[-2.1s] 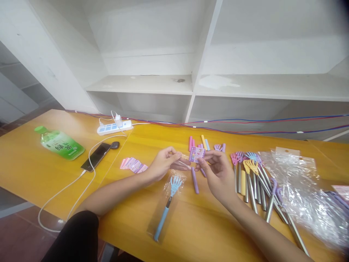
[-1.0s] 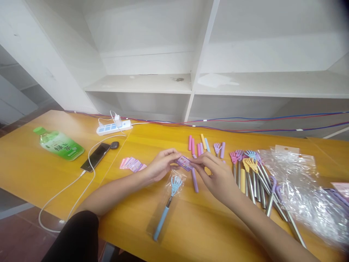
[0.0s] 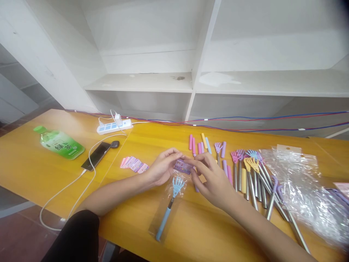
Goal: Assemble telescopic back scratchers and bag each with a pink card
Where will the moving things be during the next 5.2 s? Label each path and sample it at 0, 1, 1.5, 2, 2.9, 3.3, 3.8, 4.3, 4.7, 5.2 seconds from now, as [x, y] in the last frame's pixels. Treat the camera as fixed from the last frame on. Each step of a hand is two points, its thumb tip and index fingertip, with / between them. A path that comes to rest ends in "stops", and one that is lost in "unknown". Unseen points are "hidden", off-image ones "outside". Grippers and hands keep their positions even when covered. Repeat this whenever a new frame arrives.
pink printed card: [183, 167] [182, 167] [188, 169] [191, 161] [193, 159] [193, 158] [193, 163] [191, 172] [192, 170] [191, 168]
left hand: [184, 153]/[181, 158] [183, 153]/[180, 157] [184, 155]/[188, 160] [191, 163]/[193, 165] [187, 162]/[190, 163] [186, 160]/[189, 162] [190, 166]/[193, 167] [190, 164]/[183, 174] [193, 171]/[188, 174] [191, 171]/[192, 172]
right hand: [193, 171]/[184, 162] [191, 172]/[182, 162] [196, 162]/[193, 162] [198, 161]/[188, 154] [201, 166]/[190, 161] [200, 169]/[194, 165] [197, 161]/[195, 162] [193, 166]/[191, 167] [194, 164]/[192, 166] [195, 162]/[193, 164]

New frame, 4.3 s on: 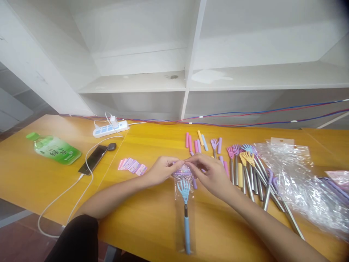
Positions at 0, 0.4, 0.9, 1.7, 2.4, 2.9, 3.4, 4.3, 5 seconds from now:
pink printed card: [183, 171] [183, 168] [183, 167] [169, 146] [183, 149] outside stops
blue back scratcher in a clear bag: [186, 211] [189, 208] [188, 206] [180, 175] [207, 178] outside stops
purple handle grip: [195, 183] [195, 183] [195, 183] [195, 183] [195, 183] [195, 183] [195, 183] [189, 174] [180, 169]
telescopic metal rod with purple claw: [214, 151] [214, 151] [214, 151] [214, 151] [214, 151] [214, 151] [214, 151] [214, 151] [219, 159]
left hand: [185, 162]/[179, 173] [188, 169]/[184, 173] [186, 170]/[187, 171] [172, 144]/[171, 145] [169, 147]/[175, 148] [183, 165]/[185, 170] [183, 167]/[184, 168] [188, 182]/[190, 182] [177, 170]/[180, 164]
right hand: [188, 164]/[186, 166] [189, 162]/[187, 164] [190, 160]/[188, 162] [182, 179]/[187, 179] [207, 183]/[205, 174] unknown

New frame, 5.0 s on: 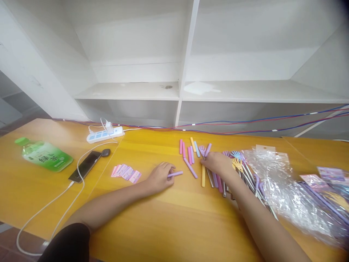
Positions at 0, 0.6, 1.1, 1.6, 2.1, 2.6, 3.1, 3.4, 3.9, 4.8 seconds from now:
purple handle grip: [173, 175] [169, 165] [159, 150] [159, 150] [159, 149] [158, 149] [158, 151] [158, 151] [158, 151] [159, 154]
telescopic metal rod with purple claw: [207, 165] [212, 160] [208, 141] [201, 144] [199, 144] [199, 145] [198, 146] [196, 146] [196, 147] [193, 149]
left hand: [171, 177]/[174, 171] [169, 166]/[172, 164] [161, 151]/[168, 147] [161, 152]/[168, 147] [161, 151]/[167, 147] [160, 151]/[167, 147] [160, 152]/[166, 148] [160, 152]/[166, 149] [160, 153]/[167, 149] [160, 155]/[165, 152]
right hand: [202, 159]/[209, 159] [209, 153]/[213, 159] [214, 137]/[213, 139] [208, 140]/[205, 142] [208, 140]/[205, 142] [208, 141]/[205, 143] [207, 141]/[203, 143] [208, 143]/[202, 143] [209, 144]/[203, 143] [207, 147]/[200, 147]

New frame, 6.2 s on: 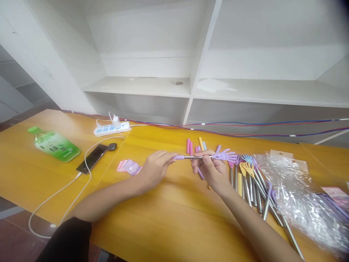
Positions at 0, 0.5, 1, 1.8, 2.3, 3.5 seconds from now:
purple handle grip: [173, 158] [173, 156] [171, 152] [170, 157] [172, 157] [155, 160]
telescopic metal rod with purple claw: [206, 157] [208, 157] [207, 158] [203, 164] [202, 162] [189, 164]
left hand: [173, 159]/[179, 156] [174, 158]/[179, 155] [171, 154]/[175, 151] [169, 157]/[175, 157] [174, 158]/[175, 157] [177, 164]/[174, 163]
right hand: [205, 157]/[195, 157] [204, 158]/[195, 154] [212, 157]/[202, 153] [207, 167]/[195, 163] [206, 165]/[195, 161] [192, 163]/[192, 164]

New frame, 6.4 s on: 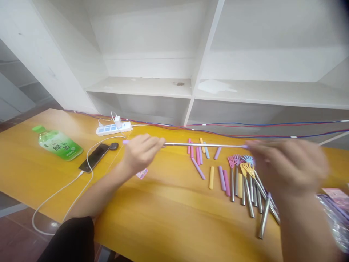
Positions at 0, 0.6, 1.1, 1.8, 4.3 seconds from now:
purple handle grip: [141, 143] [158, 159] [157, 160] [157, 156] [137, 139]
telescopic metal rod with purple claw: [213, 145] [194, 164] [191, 164] [193, 160] [215, 141]
left hand: [159, 146]/[164, 144] [181, 165]/[178, 163] [180, 165]/[178, 163] [179, 159]/[176, 159] [156, 142]/[162, 141]
right hand: [234, 152]/[234, 151] [201, 163]/[199, 164] [197, 165]/[195, 163] [197, 159]/[196, 158] [233, 152]/[229, 150]

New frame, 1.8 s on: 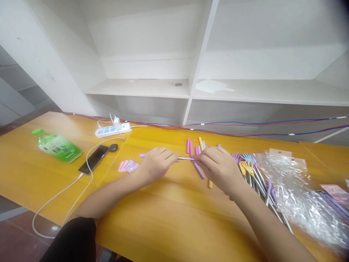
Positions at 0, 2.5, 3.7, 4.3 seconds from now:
purple handle grip: [156, 156] [136, 139] [156, 157] [154, 158]
telescopic metal rod with purple claw: [192, 159] [212, 140] [190, 161] [188, 162]
left hand: [178, 159]/[175, 159] [154, 143]/[161, 141] [176, 161]/[176, 159] [179, 164]/[177, 161]
right hand: [195, 159]/[195, 158] [231, 151]/[227, 149] [195, 161]/[194, 160] [193, 163]/[191, 161]

